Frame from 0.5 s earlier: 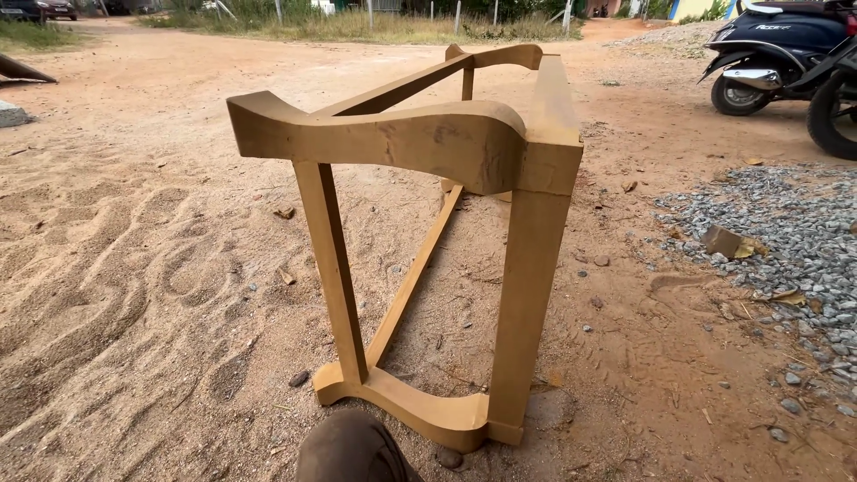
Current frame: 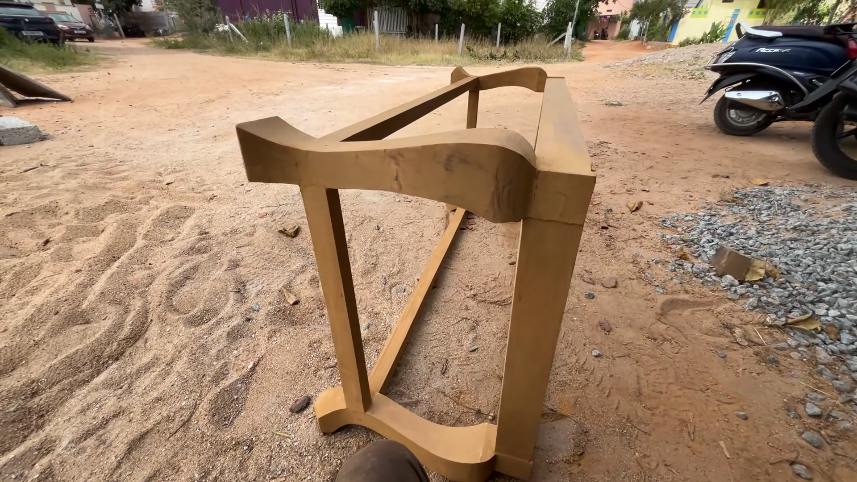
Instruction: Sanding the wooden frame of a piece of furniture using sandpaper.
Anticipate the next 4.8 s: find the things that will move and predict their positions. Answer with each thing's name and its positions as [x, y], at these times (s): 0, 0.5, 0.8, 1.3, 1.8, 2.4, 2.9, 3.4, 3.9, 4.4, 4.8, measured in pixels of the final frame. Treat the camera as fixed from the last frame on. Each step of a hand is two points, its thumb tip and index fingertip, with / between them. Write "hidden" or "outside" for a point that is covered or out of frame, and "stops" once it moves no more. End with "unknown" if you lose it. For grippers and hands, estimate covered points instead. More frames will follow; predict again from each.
folded reddish-brown sandpaper: hidden [616, 303] [599, 174] [523, 203] [537, 166] [531, 214] [540, 173] [521, 184] [526, 216] [524, 173] [525, 166]

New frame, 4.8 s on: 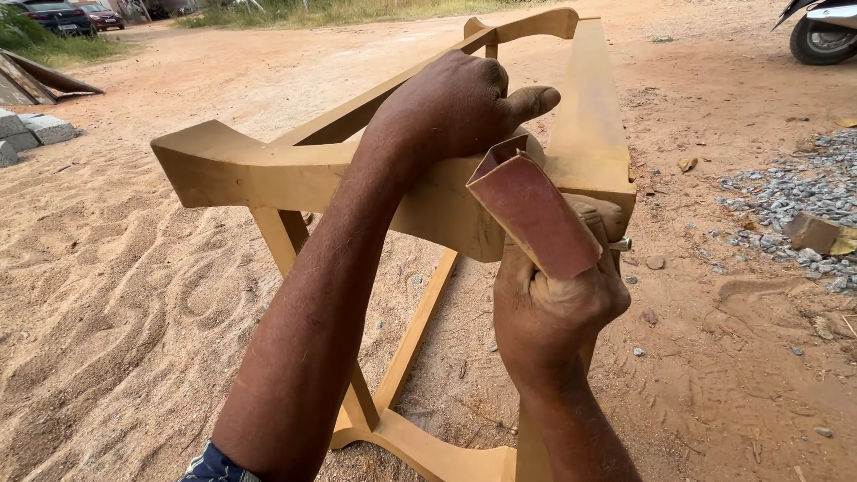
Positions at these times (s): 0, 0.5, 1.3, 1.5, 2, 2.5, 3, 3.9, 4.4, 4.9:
folded reddish-brown sandpaper: [529, 209] [537, 269] [520, 289] [539, 208] [530, 265] [522, 279] [543, 229] [537, 240] [521, 291] [574, 226]
left hand: [546, 98]/[497, 129] [555, 92]/[486, 130] [553, 90]/[477, 131] [553, 88]/[481, 130] [549, 81]/[475, 128] [543, 81]/[472, 132] [547, 85]/[485, 127] [544, 84]/[482, 132] [535, 85]/[480, 113] [537, 82]/[487, 113]
right hand: [512, 221]/[520, 214] [519, 263]/[527, 256] [510, 265]/[515, 260] [523, 219]/[531, 211] [515, 249]/[519, 250] [513, 261]/[515, 259] [522, 226]/[530, 225] [513, 229]/[521, 223] [493, 256]/[503, 248] [529, 212]/[534, 223]

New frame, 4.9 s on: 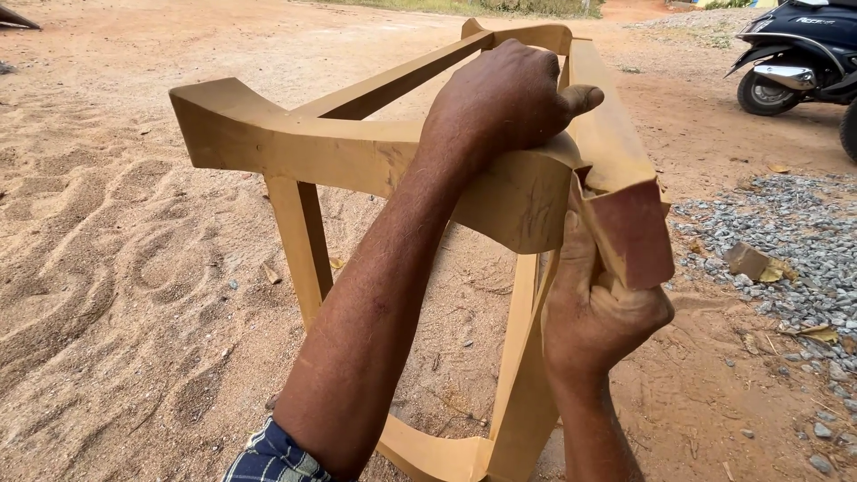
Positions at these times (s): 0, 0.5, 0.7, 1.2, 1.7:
folded reddish-brown sandpaper: [625, 230] [617, 231] [585, 278] [628, 204] [600, 253]
right hand: [585, 214]/[584, 224] [580, 225]/[581, 224] [555, 255]/[568, 245] [581, 212]/[587, 210] [569, 241]/[576, 234]

